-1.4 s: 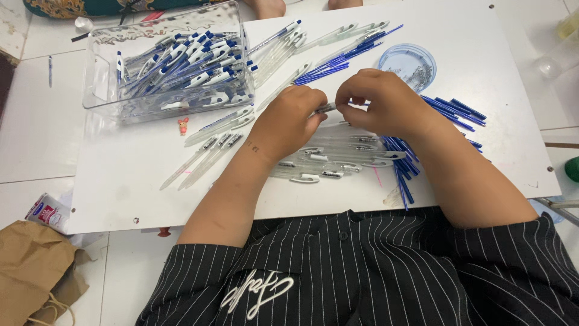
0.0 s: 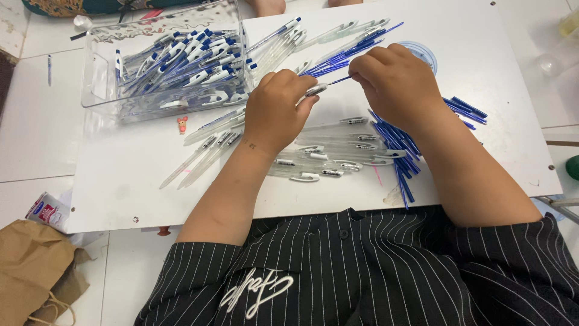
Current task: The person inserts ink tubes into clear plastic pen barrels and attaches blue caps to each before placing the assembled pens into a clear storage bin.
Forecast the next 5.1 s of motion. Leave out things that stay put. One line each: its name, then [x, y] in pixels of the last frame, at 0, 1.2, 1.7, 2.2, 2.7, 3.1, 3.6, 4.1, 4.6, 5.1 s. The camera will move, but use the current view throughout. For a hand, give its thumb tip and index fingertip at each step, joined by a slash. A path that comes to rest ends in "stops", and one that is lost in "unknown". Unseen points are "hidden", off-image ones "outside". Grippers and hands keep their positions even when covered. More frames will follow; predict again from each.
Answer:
clear pen barrel with white clip: [308, 93] [301, 84] [303, 91] [309, 98] [317, 101] [315, 100] [322, 102] [320, 91] [321, 87] [322, 86]
blue pen cap: hidden hidden [470, 107] [458, 75] [357, 82] [348, 85] [350, 84] [351, 82] [365, 64] hidden
left hand: [314, 99]/[314, 85] [317, 85]/[312, 75] [306, 96]/[306, 88] [317, 106]/[315, 94] [331, 107]/[328, 93] [330, 106]/[324, 90] [328, 108]/[325, 97] [323, 100]/[304, 110] [320, 96]/[314, 101] [320, 96]/[324, 81]
right hand: [358, 73]/[356, 75] [408, 26]/[410, 5] [464, 102]/[465, 92] [449, 66]/[452, 71] [356, 82]/[345, 82] [357, 83]/[341, 81] [344, 94]/[326, 66] [367, 76]/[340, 59] [361, 63]/[361, 61] [351, 68]/[337, 75]

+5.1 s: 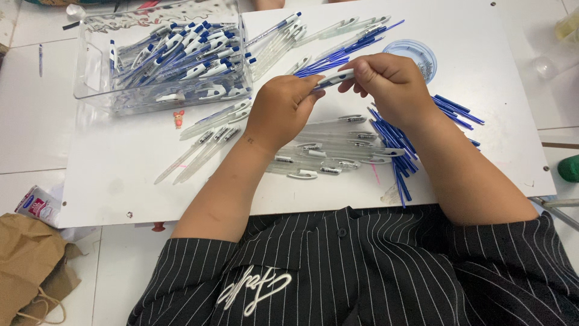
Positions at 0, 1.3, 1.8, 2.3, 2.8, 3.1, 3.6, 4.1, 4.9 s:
clear pen barrel with white clip: [324, 82] [224, 17] hidden hidden hidden hidden hidden hidden hidden
clear pen barrel with white clip: [329, 121] [329, 121] [329, 121] [331, 119] [328, 123] [332, 91] [331, 91] [315, 65] [316, 66]
left hand: [321, 92]/[326, 77] [219, 26]/[218, 3] [248, 44]/[250, 33] [328, 120]/[322, 129] [324, 119]/[323, 125] [324, 95]/[322, 96] [323, 96]/[323, 96] [310, 80]/[308, 76] [308, 81]/[309, 76]
right hand: [354, 64]/[340, 71] [387, 42]/[381, 17] [421, 22]/[414, 29] [403, 60]/[397, 61] [410, 52]/[404, 51] [380, 69]/[370, 66] [365, 74]/[357, 70] [340, 82]/[336, 52] [358, 88]/[347, 88]

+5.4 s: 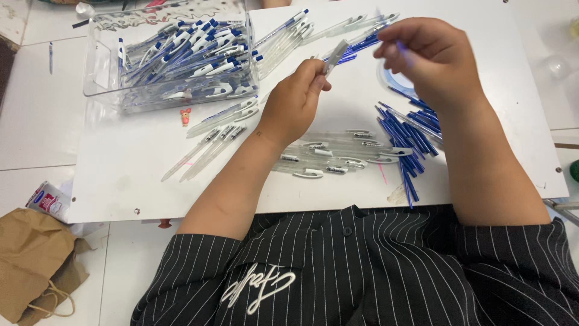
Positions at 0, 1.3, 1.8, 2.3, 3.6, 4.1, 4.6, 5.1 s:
clear pen barrel with white clip: [328, 65] [335, 80] [337, 83] [342, 86] [337, 80] stops
blue pen cap: hidden [419, 102] [391, 88] [391, 65] [383, 54] hidden hidden hidden
left hand: [320, 79]/[325, 76] [322, 90]/[324, 89] [326, 91]/[329, 92] [329, 94]/[336, 92] [326, 85]/[332, 87] [324, 87]/[331, 87] [323, 85]/[330, 85] [326, 88]/[332, 95]
right hand: [385, 50]/[382, 37] [430, 103]/[430, 105] [394, 88]/[394, 86] [388, 71]/[382, 69] [375, 51]/[384, 33] [368, 58]/[363, 64] [375, 58]/[372, 60] [375, 58]/[374, 66]

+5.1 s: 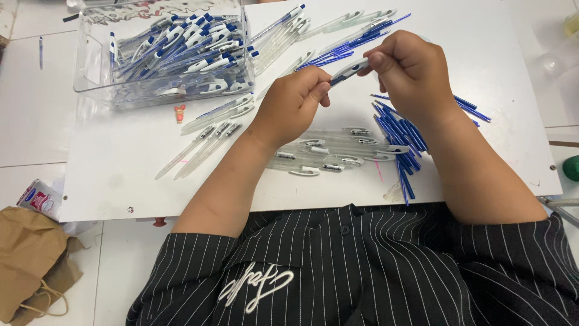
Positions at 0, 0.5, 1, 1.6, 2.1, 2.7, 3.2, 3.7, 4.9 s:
clear pen barrel with white clip: [335, 79] [332, 79] [335, 75] [244, 17] hidden hidden hidden hidden hidden
clear pen barrel with white clip: [285, 75] [285, 75] [285, 75] [285, 75] [285, 75] [295, 66] [295, 76] [326, 75] [315, 60]
left hand: [324, 86]/[329, 93] [321, 86]/[321, 89] [322, 82]/[330, 83] [233, 24]/[241, 19] [195, 45]/[192, 29] [281, 82]/[289, 85] [285, 87]/[280, 93] [300, 90]/[320, 85] [302, 75]/[306, 72]
right hand: [373, 55]/[372, 63] [370, 54]/[368, 72] [373, 47]/[382, 55] [425, 14]/[417, 12] [422, 25]/[417, 27] [417, 29]/[414, 30] [404, 52]/[410, 50] [386, 54]/[380, 53] [344, 84]/[345, 78]

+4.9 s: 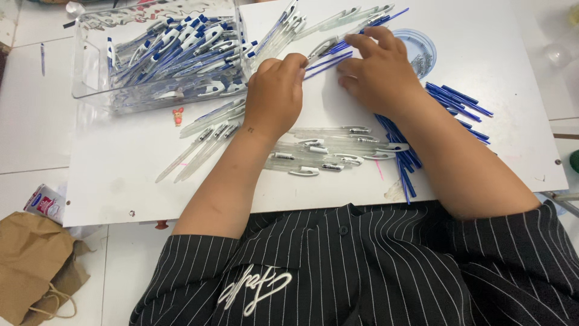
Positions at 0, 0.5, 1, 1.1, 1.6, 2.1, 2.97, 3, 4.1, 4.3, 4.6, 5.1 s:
clear pen barrel with white clip: [310, 56] [311, 61] [312, 55] [316, 56] [324, 65] [317, 56] [315, 62] [315, 62] [327, 67] [328, 68] [306, 55] [332, 73]
thin blue ink tube: [327, 67] [333, 85] [386, 28] [403, 20] [399, 22] hidden hidden hidden hidden hidden hidden hidden
blue pen cap: hidden hidden hidden hidden hidden hidden [461, 94] [460, 95] [378, 45] [378, 47] [401, 18] [383, 42]
left hand: [298, 72]/[302, 69] [298, 74]/[304, 69] [302, 70]/[305, 68] [305, 73]/[310, 70] [314, 80]/[318, 73] [307, 74]/[312, 70] [300, 76]/[307, 72] [300, 77]/[307, 73] [309, 82]/[322, 76] [312, 82]/[322, 74] [303, 64]/[314, 59] [322, 86]/[333, 79]
right hand: [342, 79]/[342, 74] [349, 77]/[346, 79] [394, 40]/[379, 16] [391, 29]/[378, 24] [416, 5]/[396, 16] [352, 67]/[350, 40] [456, 89]/[460, 84] [459, 92]/[459, 87] [380, 44]/[372, 41] [378, 49]/[370, 45] [405, 16]/[398, 16] [379, 41]/[386, 35]

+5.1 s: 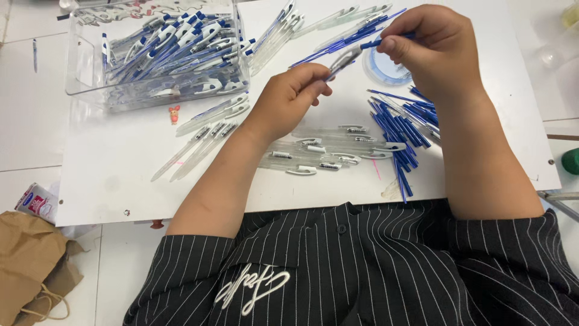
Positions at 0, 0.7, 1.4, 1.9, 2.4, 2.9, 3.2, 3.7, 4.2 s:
clear pen barrel with white clip: [332, 72] [346, 89] [332, 70] [334, 72] [331, 75] [329, 75] [269, 31] hidden hidden
blue pen cap: [383, 42] [384, 37] [385, 32] [375, 42] [365, 51] hidden hidden hidden hidden
left hand: [322, 85]/[332, 79] [328, 101]/[344, 102] [320, 86]/[326, 75] [322, 90]/[329, 78] [318, 91]/[327, 84] [315, 88]/[320, 86] [250, 41]/[265, 26] [236, 37]/[231, 19] [329, 129]/[323, 128]
right hand: [379, 41]/[386, 35] [378, 67]/[370, 66] [374, 36]/[384, 26] [372, 41]/[357, 40] [372, 50]/[365, 47] [370, 50]/[369, 65] [406, 17]/[389, 19] [425, 11]/[418, 16] [404, 59]/[405, 58]

